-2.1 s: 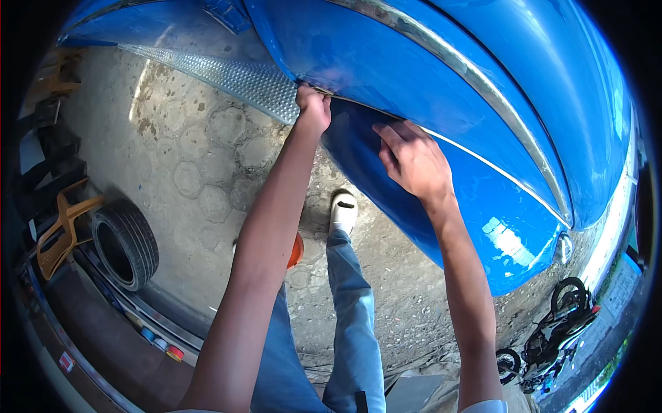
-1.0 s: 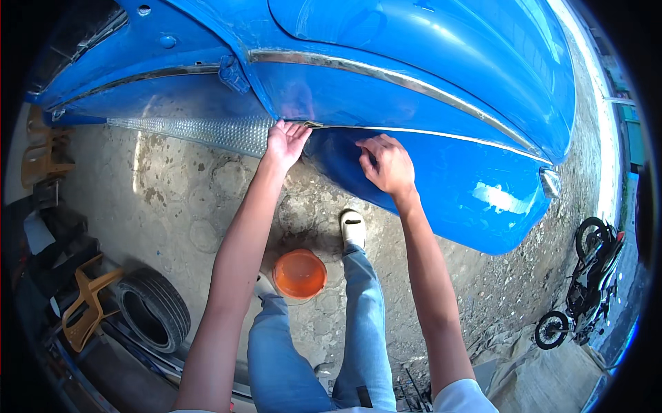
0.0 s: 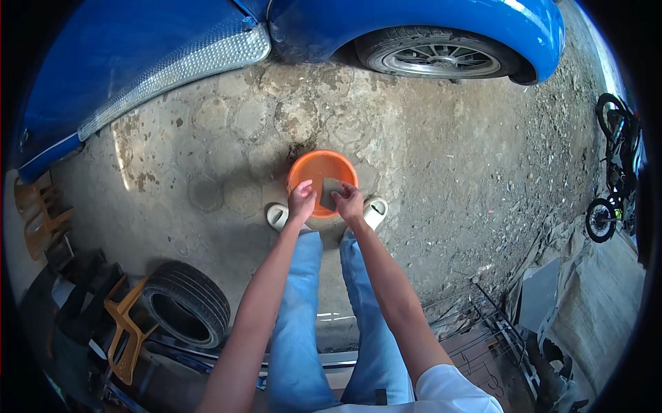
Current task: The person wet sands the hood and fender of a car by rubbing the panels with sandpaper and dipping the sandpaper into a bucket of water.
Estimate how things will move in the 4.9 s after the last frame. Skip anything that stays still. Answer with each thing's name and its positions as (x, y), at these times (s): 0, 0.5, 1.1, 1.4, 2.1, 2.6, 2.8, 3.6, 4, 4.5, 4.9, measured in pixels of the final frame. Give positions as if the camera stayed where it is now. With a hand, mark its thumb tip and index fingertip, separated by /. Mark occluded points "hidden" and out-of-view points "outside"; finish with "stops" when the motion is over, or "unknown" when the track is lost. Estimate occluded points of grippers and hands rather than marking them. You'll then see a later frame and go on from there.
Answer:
folded sandpaper: (332, 193) (354, 176) (425, 194) (444, 207) (421, 189) (416, 202) (419, 212) (502, 110) (527, 68) (513, 65) (524, 56)
orange bucket: (322, 182) (336, 185) (425, 185) (451, 191) (456, 195) stops
left hand: (316, 193)/(310, 181) (304, 189)/(300, 180) (395, 165)/(394, 161) (435, 169)/(432, 165) (429, 186)/(429, 184) (421, 185)/(422, 184) (437, 167)/(436, 166) (536, 46)/(543, 44) (543, 40)/(550, 40) (538, 45)/(542, 40) (538, 43)/(541, 38)
right hand: (333, 192)/(338, 183) (354, 178)/(355, 177) (425, 200)/(424, 199) (443, 208)/(441, 209) (420, 196)/(420, 194) (416, 201)/(418, 199) (423, 208)/(421, 210) (504, 109)/(500, 109) (524, 53)/(527, 70) (521, 56)/(510, 68) (528, 45)/(521, 63)

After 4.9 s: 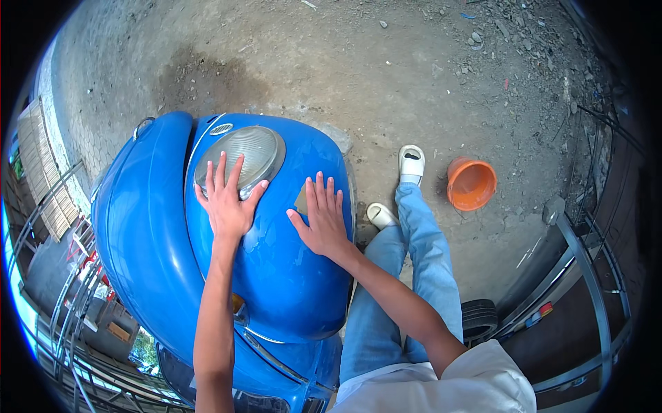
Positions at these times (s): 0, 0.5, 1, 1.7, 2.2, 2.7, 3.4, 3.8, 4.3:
folded sandpaper: (307, 199) (298, 170) (299, 172) (300, 174) (302, 185) (312, 179) (325, 171) (328, 168) (334, 167)
right hand: (291, 210)/(312, 176) (290, 179)/(297, 154) (299, 146)/(305, 133) (300, 175)/(302, 155) (286, 204)/(304, 171) (301, 142)/(314, 128) (324, 177)/(331, 155) (329, 164)/(331, 163) (336, 161)/(343, 146)

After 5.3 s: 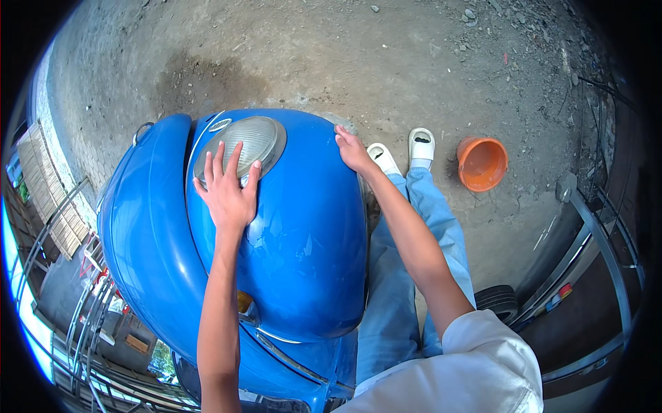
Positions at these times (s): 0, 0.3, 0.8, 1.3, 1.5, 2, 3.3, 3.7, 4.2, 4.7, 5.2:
folded sandpaper: (339, 131) (313, 154) (307, 135) (302, 118) (293, 172) (287, 144) (256, 247) (201, 158) (210, 187) (217, 240) (235, 253)
right hand: (335, 136)/(333, 125) (316, 174)/(312, 157) (297, 148)/(292, 136) (294, 125)/(295, 118) (290, 199)/(285, 173) (285, 162)/(286, 143) (279, 270)/(252, 261) (204, 170)/(202, 152) (217, 198)/(206, 179) (227, 247)/(214, 235) (259, 259)/(234, 259)

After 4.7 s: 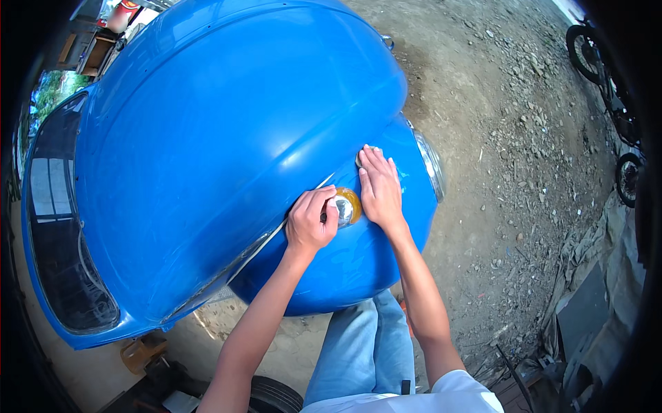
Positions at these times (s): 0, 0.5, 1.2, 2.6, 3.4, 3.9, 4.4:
folded sandpaper: (364, 158) (364, 182) (370, 155) hidden (396, 132) (377, 155) (366, 226)
right hand: (364, 171)/(364, 152) (363, 207)/(357, 182) (372, 174)/(370, 153) (372, 175)/(379, 155) (395, 135)/(394, 135) (373, 168)/(373, 150) (354, 249)/(356, 222)

